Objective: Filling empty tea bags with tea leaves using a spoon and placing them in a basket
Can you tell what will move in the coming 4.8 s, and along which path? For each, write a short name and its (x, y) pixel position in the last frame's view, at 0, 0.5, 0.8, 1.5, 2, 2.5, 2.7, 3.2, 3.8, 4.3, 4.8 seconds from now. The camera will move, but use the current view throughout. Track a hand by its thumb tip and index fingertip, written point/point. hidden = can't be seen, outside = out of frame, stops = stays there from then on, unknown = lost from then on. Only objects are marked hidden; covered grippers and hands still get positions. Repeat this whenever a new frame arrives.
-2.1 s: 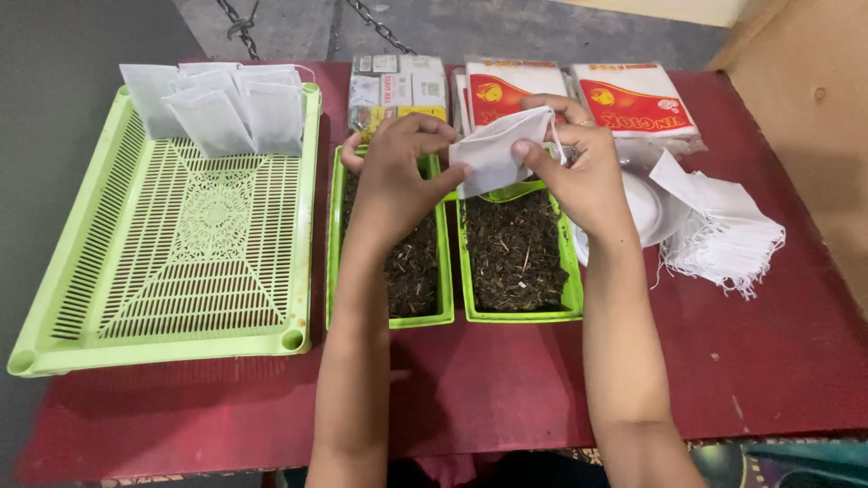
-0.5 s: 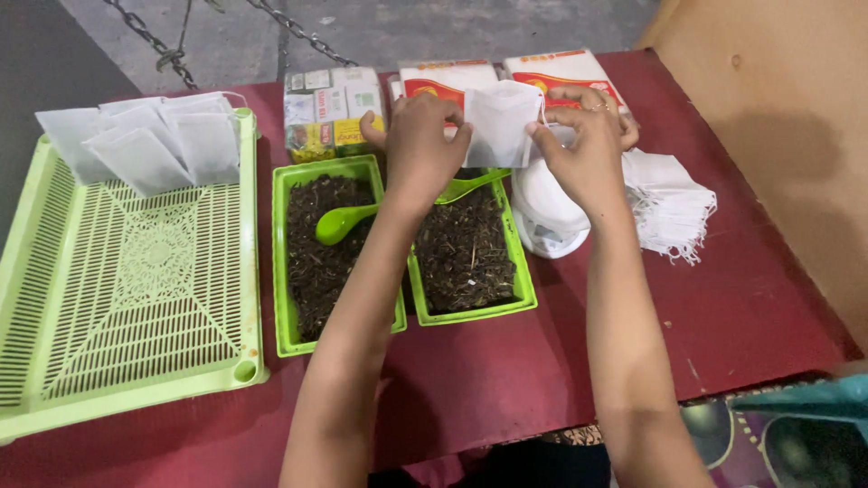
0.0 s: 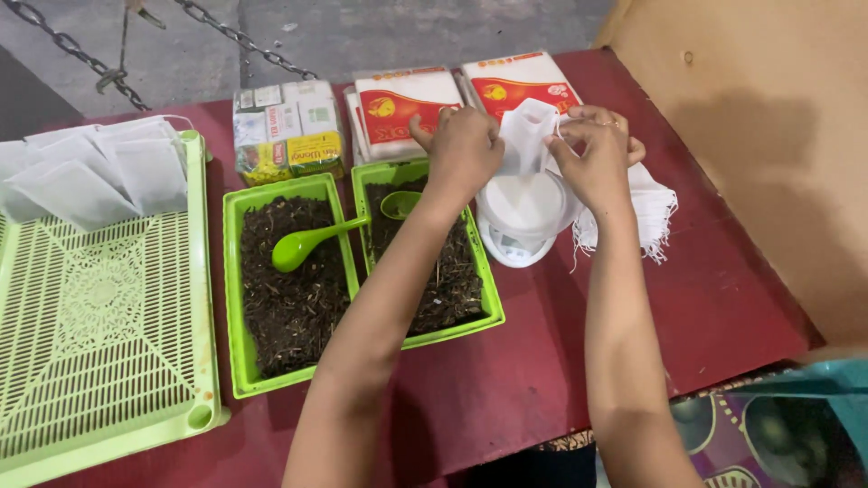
white tea bag: (526, 137) (520, 147) (518, 150) (519, 150) (524, 144) (521, 142) (522, 142) (524, 143) (502, 124) (282, 103) (70, 192)
left hand: (500, 146)/(498, 146) (493, 150)/(488, 138) (494, 151)/(486, 132) (500, 151)/(483, 127) (497, 146)/(493, 134) (494, 142)/(483, 128) (501, 148)/(486, 129) (505, 149)/(501, 145) (475, 128)/(465, 127) (251, 121)/(253, 109) (27, 206)/(23, 200)
right hand: (551, 143)/(554, 138) (543, 189)/(542, 154) (567, 173)/(557, 151) (544, 165)/(548, 142) (550, 154)/(552, 148) (564, 153)/(570, 137) (550, 157)/(553, 140) (544, 159)/(544, 153) (528, 142)/(530, 138) (304, 122)/(306, 115) (69, 195)/(75, 196)

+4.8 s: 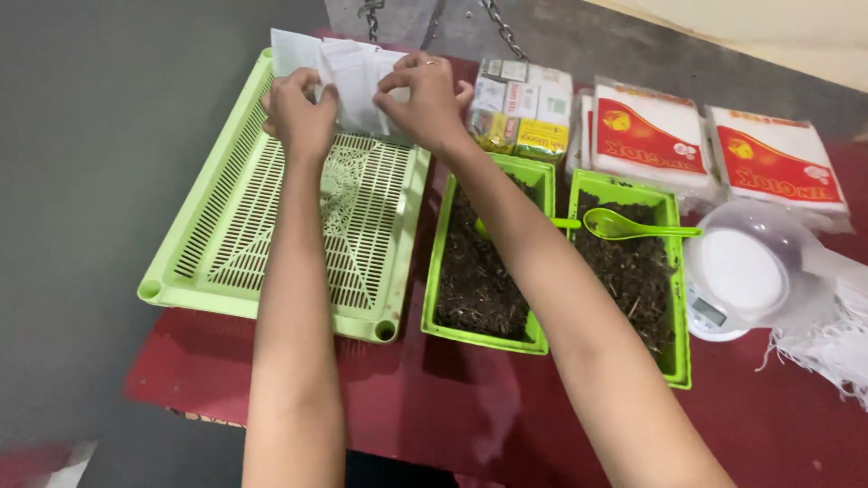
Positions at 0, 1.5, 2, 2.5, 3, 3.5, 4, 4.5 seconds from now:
white tea bag: (353, 89) (299, 78) (290, 72) (292, 82) stops
left hand: (330, 89)/(328, 83) (310, 111)/(311, 120) (319, 126)/(316, 120) (396, 84)/(404, 95) (662, 142)/(665, 153) (812, 241)/(808, 236) (838, 274)/(841, 261) (836, 271)/(847, 264)
right hand: (374, 94)/(373, 96) (350, 138)/(364, 121) (364, 120)/(367, 121) (423, 95)/(428, 95) (707, 155)/(698, 157) (857, 251)/(865, 241) (845, 281)/(849, 267) (860, 279)/(862, 271)

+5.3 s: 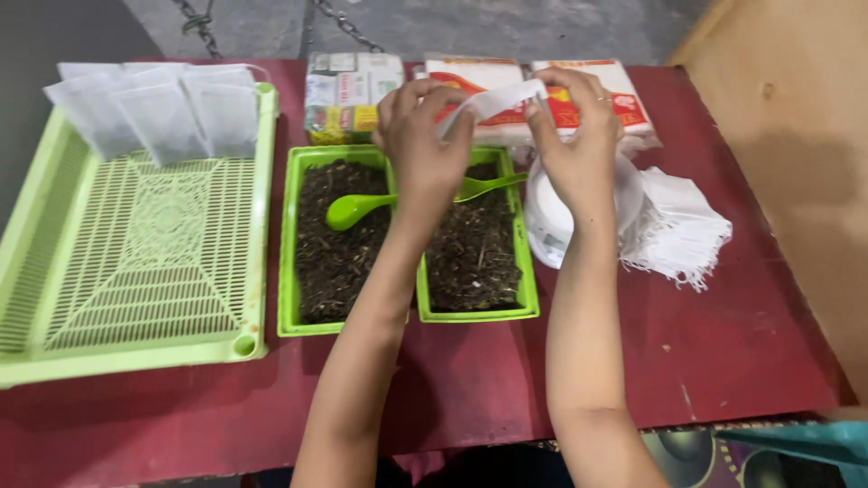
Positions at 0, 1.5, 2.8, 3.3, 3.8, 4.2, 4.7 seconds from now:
white tea bag: (491, 106) (410, 208) (409, 201) (417, 213) (396, 208) stops
left hand: (470, 113)/(467, 100) (398, 175)/(398, 175) (418, 184)/(417, 170) (416, 189)/(412, 189) (412, 178)/(412, 184) (411, 187)/(409, 193) (424, 188)/(419, 185)
right hand: (536, 106)/(537, 78) (441, 177)/(445, 173) (438, 181)/(442, 181) (426, 183)/(438, 181) (434, 187)/(422, 167) (430, 179)/(426, 183) (430, 182)/(432, 185)

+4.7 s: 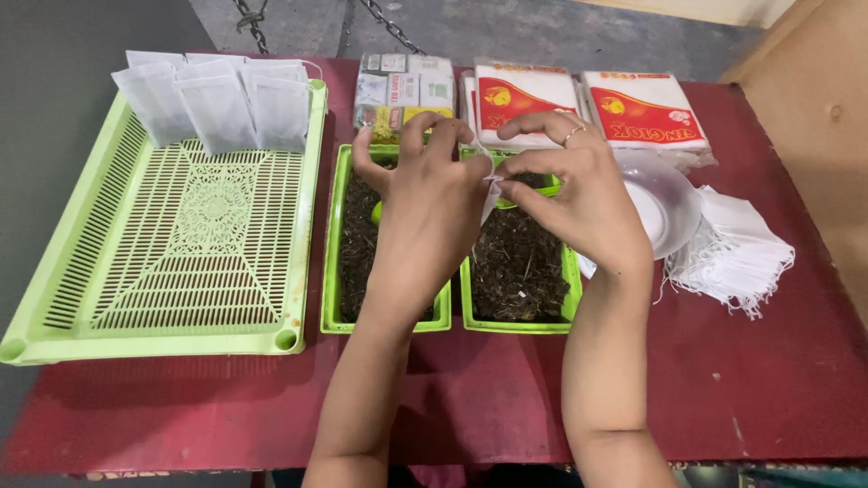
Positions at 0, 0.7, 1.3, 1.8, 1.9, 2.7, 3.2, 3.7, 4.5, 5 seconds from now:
white tea bag: (487, 198) (493, 186) (488, 201) (505, 173) (513, 170) (472, 165) (469, 175) (476, 181) stops
translucent green plastic spoon: (534, 194) (534, 194) (534, 194) (534, 194) (534, 194) (534, 194) (528, 197) (521, 190) (549, 224) (536, 180)
left hand: (490, 186)/(484, 183) (522, 211)/(478, 122) (491, 186)/(502, 179) (479, 215)/(471, 207) (469, 232)/(464, 193) (452, 192)/(439, 182) (441, 204)/(433, 191) (451, 203)/(439, 194) (449, 209)/(439, 198) (446, 210)/(440, 199)
right hand: (498, 180)/(500, 184) (520, 171)/(523, 170) (518, 186)/(515, 159) (544, 150)/(545, 144) (557, 141)/(559, 138) (551, 179)/(552, 155) (567, 197)/(573, 184) (532, 171)/(532, 167) (570, 208)/(566, 201) (545, 177)/(547, 169)

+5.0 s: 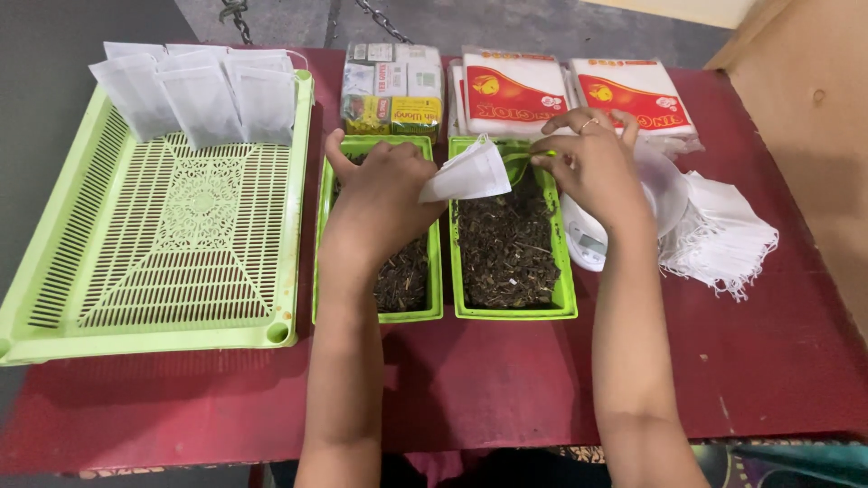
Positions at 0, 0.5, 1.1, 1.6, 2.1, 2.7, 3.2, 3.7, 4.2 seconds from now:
translucent green plastic spoon: (522, 165) (538, 221) (523, 171) (521, 223) (520, 166) (512, 196) (522, 196) (516, 198) (524, 191)
left hand: (435, 200)/(429, 189) (433, 201)/(422, 207) (441, 201)/(427, 190) (443, 206)/(429, 193) (444, 208)/(432, 191) (441, 208)/(429, 191) stops
right hand: (534, 165)/(536, 158) (561, 202)/(556, 193) (552, 168)/(549, 160) (535, 203)/(537, 195) (530, 165)/(533, 157) (522, 192)/(525, 185) (531, 180)/(534, 175) (523, 192)/(524, 187) (539, 178)/(539, 180)

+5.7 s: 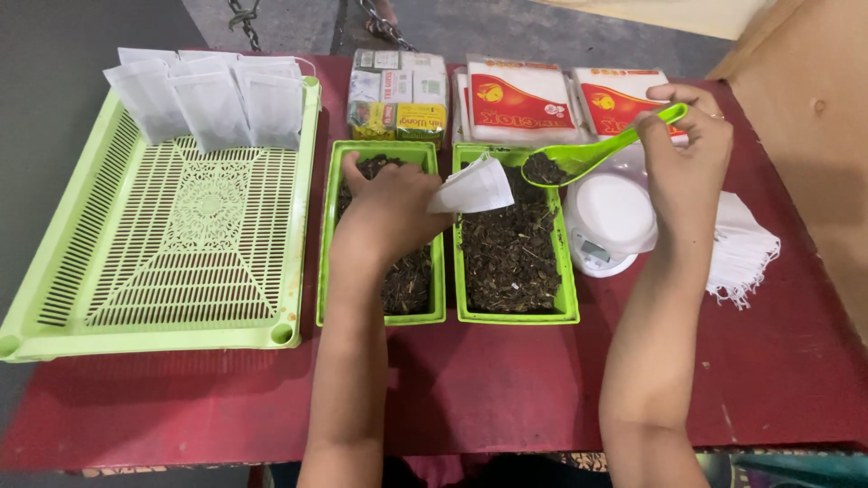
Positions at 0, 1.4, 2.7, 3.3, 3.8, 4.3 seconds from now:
white tea bag: (473, 188) (486, 179) (479, 170) (503, 166) (493, 183) (500, 162)
translucent green plastic spoon: (586, 155) (557, 142) (526, 202) stops
left hand: (445, 214)/(430, 215) (476, 211)/(459, 186) (461, 203)/(454, 171) (501, 234)/(474, 171) (497, 224)/(479, 190) (480, 190)/(461, 182)
right hand: (648, 117)/(641, 136) (605, 166)/(593, 144) (555, 181)/(559, 162) (520, 165)/(531, 155) (520, 176)/(521, 167) (502, 206)/(506, 178)

